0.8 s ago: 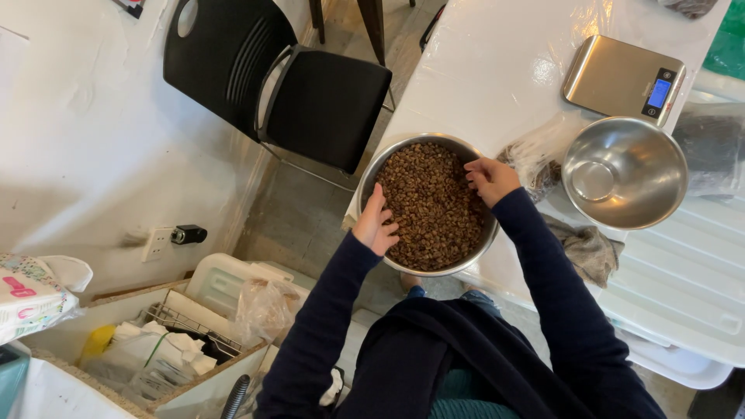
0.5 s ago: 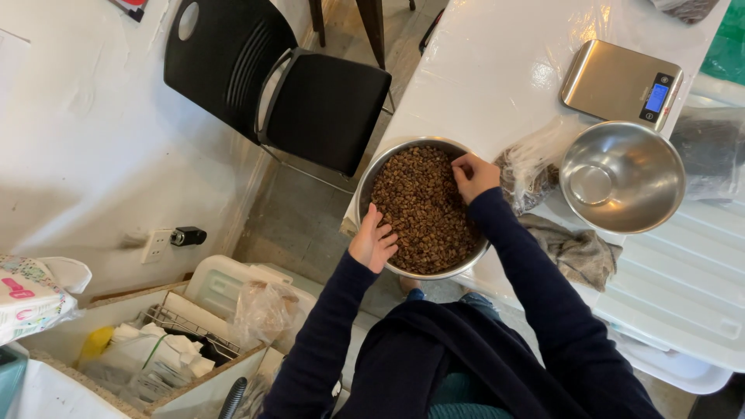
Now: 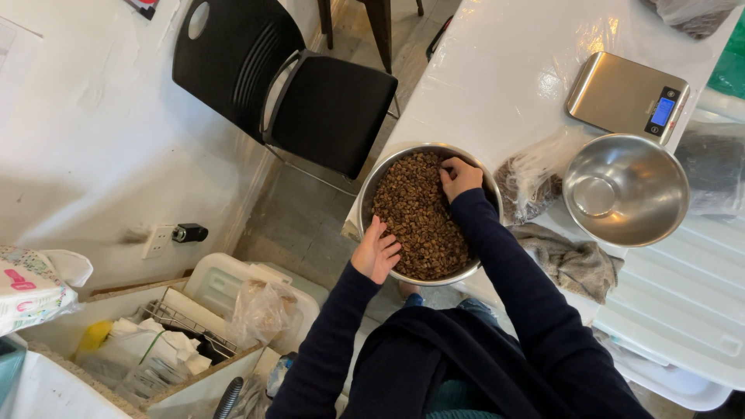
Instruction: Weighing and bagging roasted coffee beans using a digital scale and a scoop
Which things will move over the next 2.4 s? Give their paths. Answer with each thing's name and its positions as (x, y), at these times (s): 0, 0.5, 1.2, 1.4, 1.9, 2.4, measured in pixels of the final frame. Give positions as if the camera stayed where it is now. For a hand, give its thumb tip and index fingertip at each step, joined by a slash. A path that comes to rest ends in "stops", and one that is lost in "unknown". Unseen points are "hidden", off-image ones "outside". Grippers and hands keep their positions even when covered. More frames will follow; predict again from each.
right hand: (442, 170)/(443, 164) (417, 183)/(409, 182) (401, 188)/(401, 184) (437, 185)/(434, 184) (450, 205)/(442, 203) (434, 210)/(430, 207)

